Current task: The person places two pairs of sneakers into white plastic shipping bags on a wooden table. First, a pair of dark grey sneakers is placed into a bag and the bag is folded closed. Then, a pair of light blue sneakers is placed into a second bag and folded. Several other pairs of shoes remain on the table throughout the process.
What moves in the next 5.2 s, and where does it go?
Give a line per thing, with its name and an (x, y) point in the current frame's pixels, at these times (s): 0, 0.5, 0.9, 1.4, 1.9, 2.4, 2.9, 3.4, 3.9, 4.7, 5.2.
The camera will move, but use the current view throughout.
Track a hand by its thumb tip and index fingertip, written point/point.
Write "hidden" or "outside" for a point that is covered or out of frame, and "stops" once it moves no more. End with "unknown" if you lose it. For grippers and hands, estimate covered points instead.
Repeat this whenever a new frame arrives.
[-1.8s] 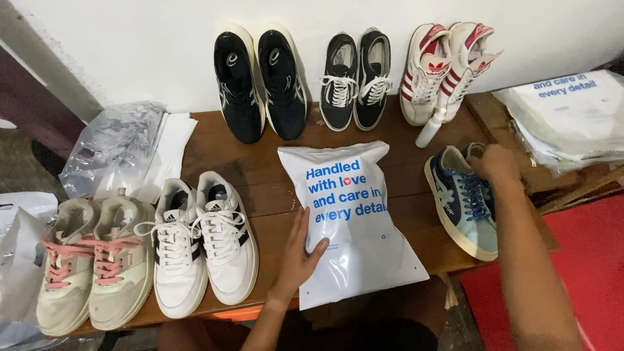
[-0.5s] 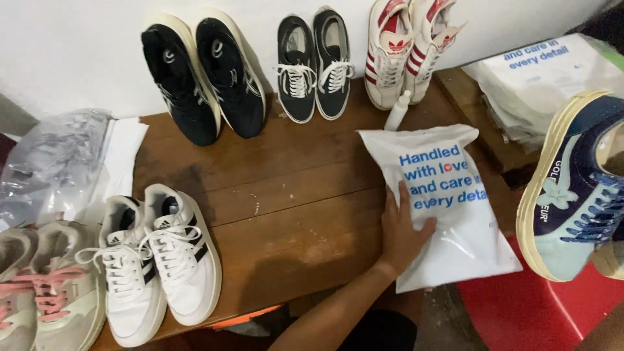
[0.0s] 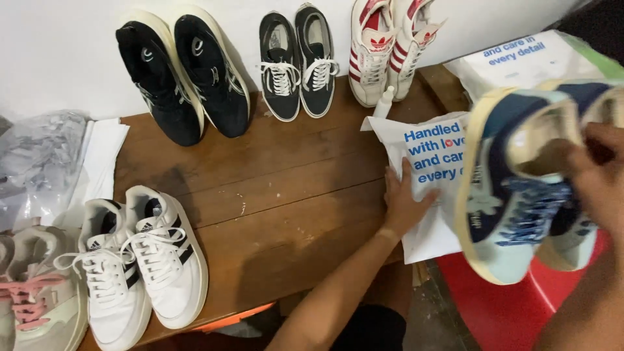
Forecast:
filled white plastic bag with blue lettering: (437, 180) (443, 181) (443, 181) (443, 181) (438, 179) (439, 180) (435, 170) (439, 170) (439, 170) (414, 170) (419, 175)
pair of light blue sneakers: (541, 185) (325, 201) (287, 206) stops
small white spray bottle: (383, 104) (383, 104) (383, 104) (383, 104) (383, 104) (383, 104) (383, 104) (386, 93) (476, 183) (450, 173) (467, 203)
left hand: (435, 189)/(401, 157) (251, 198)/(230, 182) (259, 239)/(228, 210) (290, 257)/(243, 217) stops
right hand: (561, 145)/(571, 154) (309, 158)/(323, 150) (274, 164)/(282, 162) (294, 239)/(325, 196) (410, 208)/(463, 197) (414, 202)/(461, 185) (422, 168)/(465, 153) (386, 92)/(396, 91) (467, 176)/(482, 170) (439, 186)/(467, 166) (434, 205)/(477, 179)

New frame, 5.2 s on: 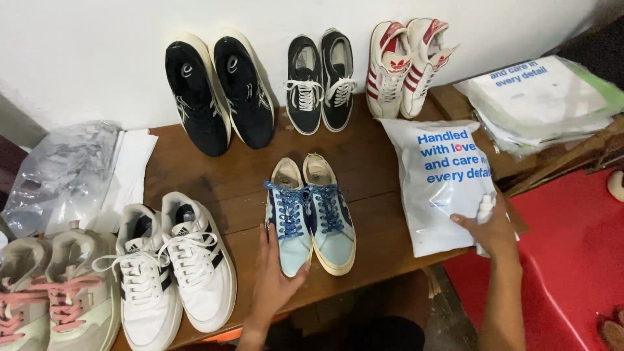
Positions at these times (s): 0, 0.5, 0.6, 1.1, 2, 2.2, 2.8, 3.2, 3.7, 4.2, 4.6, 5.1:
small white spray bottle: (485, 214) (460, 207) (504, 192) (372, 219) (441, 173) (404, 176) (310, 171) (393, 127) (376, 100) (367, 105) stops
left hand: (310, 265)/(271, 223) (309, 266)/(274, 223) (309, 265)/(274, 222) (335, 273)/(333, 244) (310, 273)/(300, 242) (309, 270)/(301, 242) (306, 266)/(300, 240) (306, 266)/(301, 240) (307, 264)/(300, 237) (306, 263)/(300, 237) (306, 262)/(301, 238) (301, 267)/(288, 238)
right hand: (453, 216)/(492, 192) (477, 193)/(469, 191) (499, 181)/(495, 172) (384, 207)/(384, 167) (459, 162)/(441, 146) (409, 153)/(413, 139) (314, 178)/(309, 162) (382, 138)/(392, 104) (371, 95)/(382, 80) (362, 109)/(383, 83) (368, 108)/(390, 87) (381, 208)/(386, 199)

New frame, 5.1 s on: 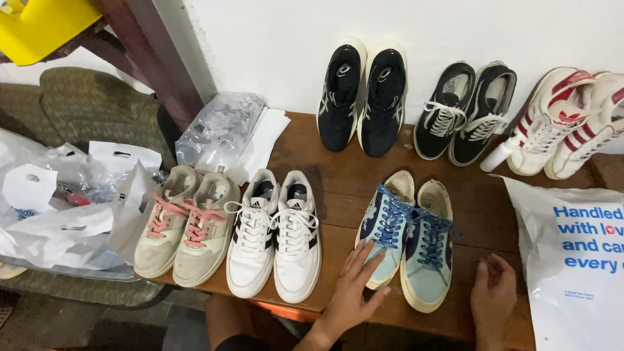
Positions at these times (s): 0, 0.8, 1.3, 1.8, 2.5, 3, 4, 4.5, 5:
left hand: (388, 287)/(385, 253) (243, 148)/(250, 145) (257, 162)/(248, 156) (255, 144)/(250, 128) (244, 143)/(249, 139) (251, 126)/(246, 119) (258, 145)/(264, 137) (250, 143)/(264, 130) (252, 146)/(254, 142)
right hand: (484, 264)/(493, 257) (478, 266)/(485, 256) (481, 266)/(486, 258) (452, 214)/(457, 207) (257, 152)/(270, 150) (266, 145)/(275, 139) (272, 146)/(273, 148) (271, 147)/(278, 143) (267, 146)/(278, 142)

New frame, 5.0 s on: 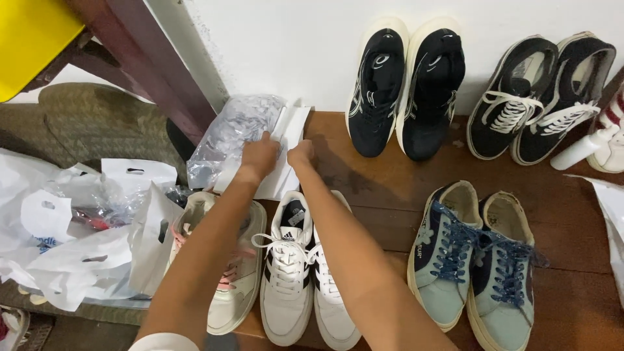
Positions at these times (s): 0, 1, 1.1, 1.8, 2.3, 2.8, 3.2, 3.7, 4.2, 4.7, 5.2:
empty white plastic bag with blue lettering: (286, 149) (297, 136) (302, 124) (445, 163) (455, 258) (416, 268) (329, 249) (308, 266) (309, 280) (313, 288) (298, 291)
left hand: (272, 156)/(274, 150) (270, 150)/(272, 150) (270, 151)/(273, 149) (291, 151)/(298, 140) (407, 252)/(411, 231) (394, 272)/(384, 221) (226, 243)/(215, 214) (214, 253)/(189, 233) (400, 277)/(393, 234) (401, 264)/(406, 227) (419, 304)/(385, 295)
right hand: (289, 155)/(300, 149) (314, 122)/(319, 112) (317, 104)/(323, 92) (507, 157)/(501, 136) (498, 241)/(492, 230) (435, 238)/(427, 230) (460, 239)/(450, 229) (434, 254)/(417, 242) (417, 280)/(413, 262) (444, 320)/(442, 291) (399, 290)/(386, 266)

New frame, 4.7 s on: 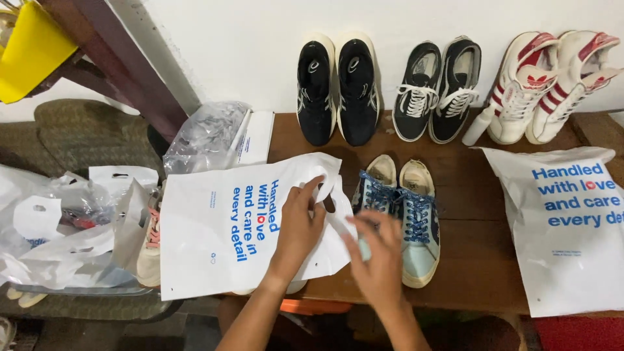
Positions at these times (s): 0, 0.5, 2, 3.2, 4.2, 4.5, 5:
empty white plastic bag with blue lettering: (252, 226) (240, 230) (238, 228) (294, 299) (341, 281) (344, 281) (321, 249)
left hand: (318, 205)/(321, 179) (325, 226)/(308, 231) (297, 224)/(319, 218) (332, 291)/(332, 295) (322, 290)/(317, 294) (303, 293)/(295, 295) (257, 234)/(266, 224)
right hand: (341, 235)/(343, 218) (319, 226)/(312, 213) (340, 238)/(319, 230) (342, 298)/(369, 299) (390, 299)/(390, 303) (399, 298)/(411, 300) (397, 249)/(393, 234)

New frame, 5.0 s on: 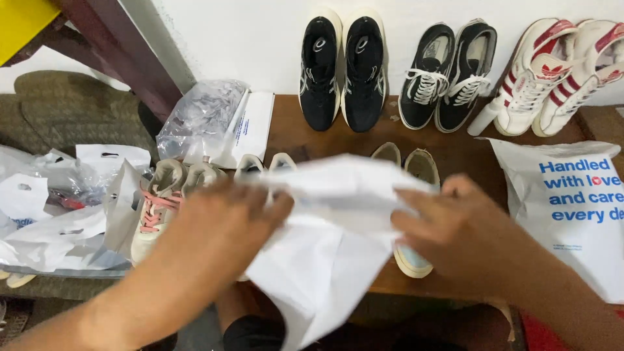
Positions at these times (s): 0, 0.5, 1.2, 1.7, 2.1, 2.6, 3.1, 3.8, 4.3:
pair of light blue sneakers: (409, 185) (409, 185) (409, 185) (409, 185) (409, 185) (409, 185) (414, 211) (407, 225) (407, 228)
empty white plastic bag with blue lettering: (327, 239) (299, 181) (316, 197) (280, 219) (280, 221) (277, 223) (282, 222) (264, 180) hidden
left hand: (261, 222)/(271, 212) (315, 191)/(293, 113) (259, 216)/(239, 187) (363, 212)/(349, 171) (324, 197)/(332, 173) (325, 197)/(333, 183) (321, 210)/(311, 170) (235, 134)/(234, 99) unknown
right hand: (404, 240)/(401, 225) (358, 199)/(355, 200) (401, 232)/(389, 212) (381, 255)/(359, 241) (384, 210)/(391, 187) (376, 197)/(387, 173) (408, 163)/(395, 158) (430, 180)/(426, 187) (440, 201)/(425, 196)

